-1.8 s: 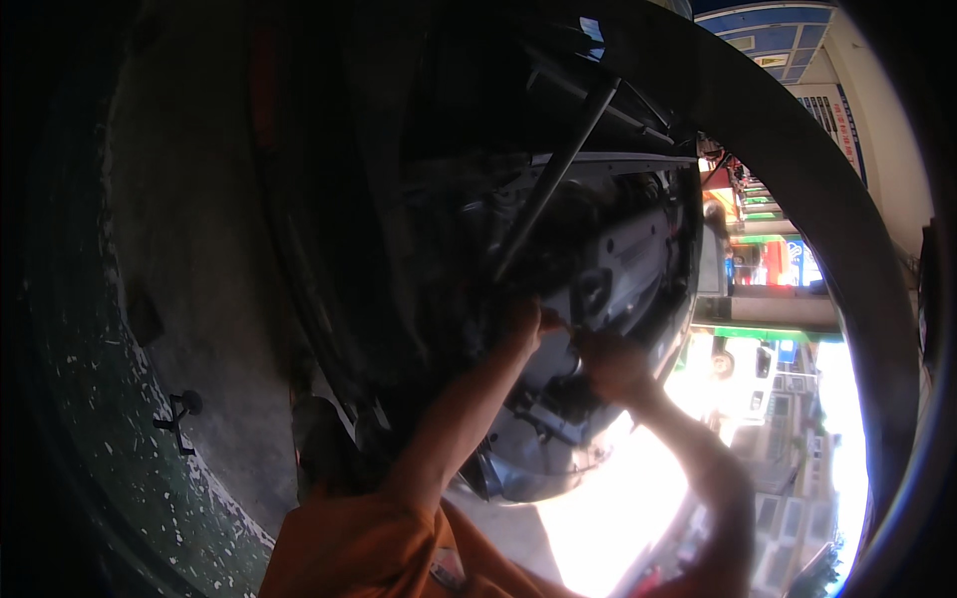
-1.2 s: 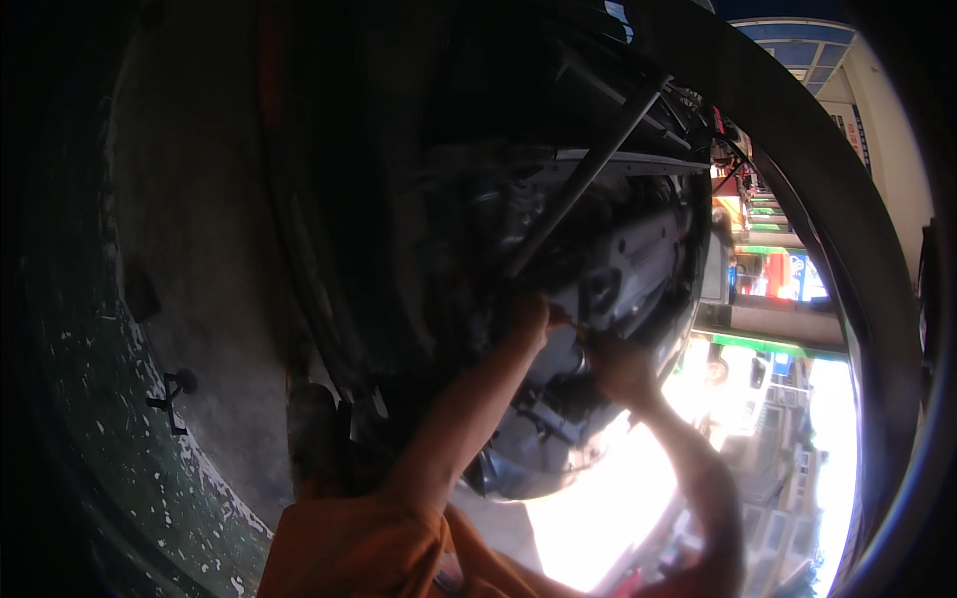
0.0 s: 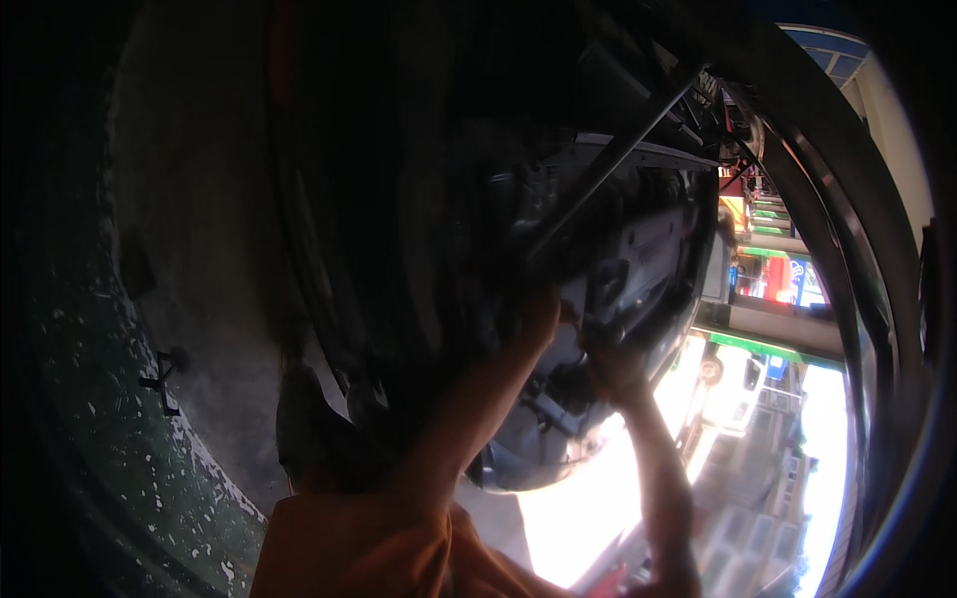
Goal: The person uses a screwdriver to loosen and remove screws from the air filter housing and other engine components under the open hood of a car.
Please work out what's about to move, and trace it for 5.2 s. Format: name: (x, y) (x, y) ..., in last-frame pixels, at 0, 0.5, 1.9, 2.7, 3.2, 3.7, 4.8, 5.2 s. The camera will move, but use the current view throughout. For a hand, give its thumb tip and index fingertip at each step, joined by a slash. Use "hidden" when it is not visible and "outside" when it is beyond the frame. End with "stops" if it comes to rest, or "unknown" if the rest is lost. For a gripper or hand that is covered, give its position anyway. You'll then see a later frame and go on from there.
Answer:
screwdriver with yellow and dark green handle: (580, 330) (583, 322) (594, 314) (588, 326) (592, 320) (590, 317) (593, 317) (596, 329)
right hand: (589, 344)/(592, 342) (600, 335)/(593, 332) (607, 337)/(610, 320) (593, 348)/(602, 344) (599, 348)/(601, 334) (600, 343)/(603, 324) (603, 336)/(605, 314) (595, 344)/(604, 334)

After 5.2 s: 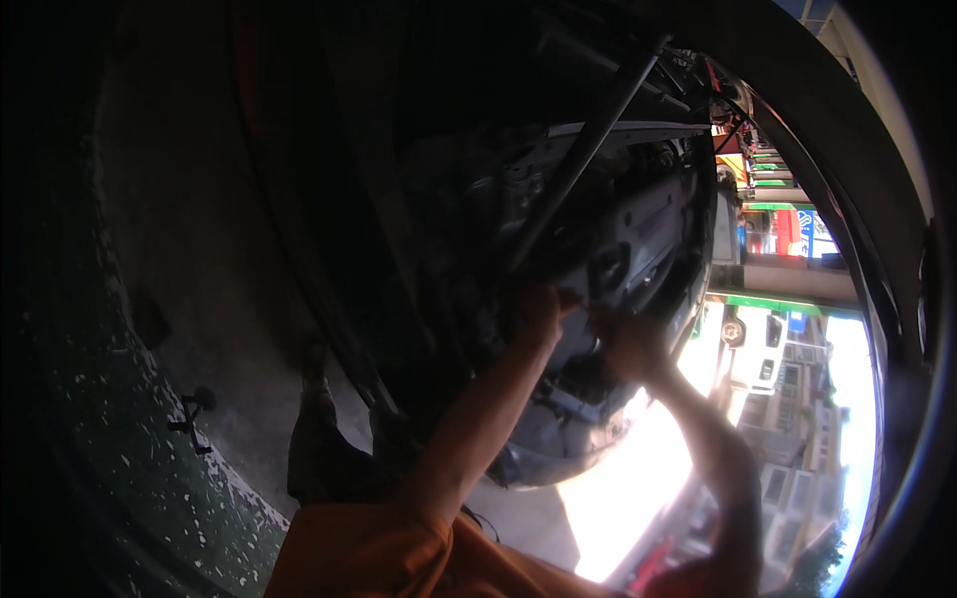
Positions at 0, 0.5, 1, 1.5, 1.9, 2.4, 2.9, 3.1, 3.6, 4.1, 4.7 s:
screwdriver with yellow and dark green handle: (589, 311) (603, 348) (529, 515) (555, 483) (610, 388) (592, 353) (601, 344) stops
left hand: (546, 276)/(554, 277) (544, 241)/(534, 245) (498, 250)/(480, 215) (482, 246)/(468, 203) (507, 272)/(503, 245) (569, 323)/(568, 336) (573, 320)/(576, 332) stops
right hand: (590, 326)/(598, 315) (603, 364)/(591, 371) (524, 515)/(519, 508) (548, 496)/(553, 487) (603, 413)/(610, 397) (610, 378)/(620, 359) (620, 365)/(628, 343) (622, 362)/(628, 340) (618, 363)/(629, 342) (626, 354)/(636, 337) (620, 364)/(631, 346)

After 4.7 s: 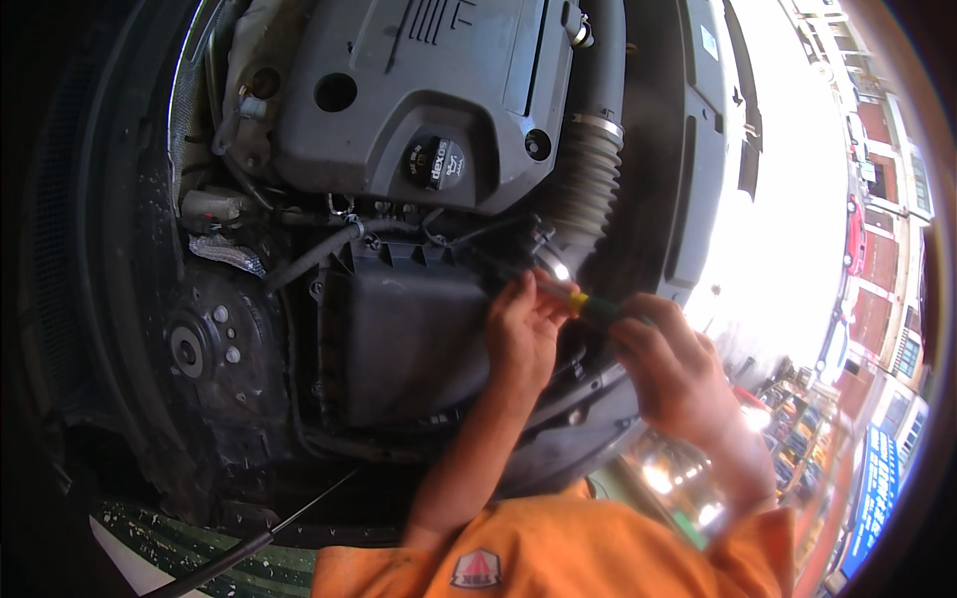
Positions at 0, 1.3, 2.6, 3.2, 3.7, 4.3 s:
screwdriver with yellow and dark green handle: (576, 300) (576, 297) (576, 281) (576, 288) stops
right hand: (623, 357)/(624, 324) (621, 343)/(631, 301) (613, 312)/(610, 281) (605, 313)/(595, 297) (614, 333)/(602, 296) (617, 319)/(607, 285)

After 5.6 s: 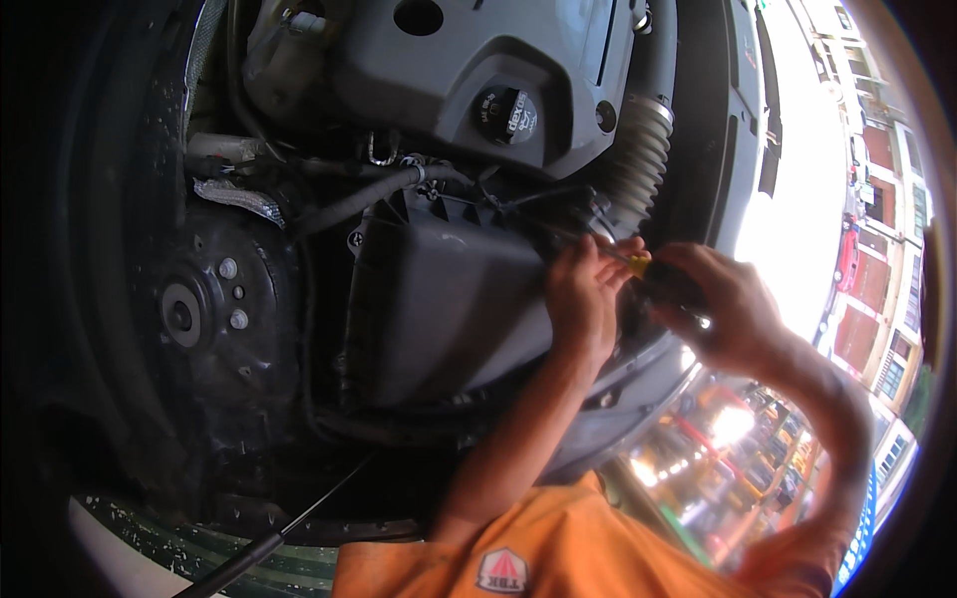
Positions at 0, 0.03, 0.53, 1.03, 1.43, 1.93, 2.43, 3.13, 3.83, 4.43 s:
right hand: (665, 283)/(663, 263) (666, 289)/(664, 265) (670, 303)/(668, 274) (669, 307)/(657, 263) (674, 298)/(662, 258) (671, 310)/(656, 273) (662, 302)/(654, 266) (674, 301)/(657, 269) (665, 282)/(652, 271) (657, 269)/(655, 275)

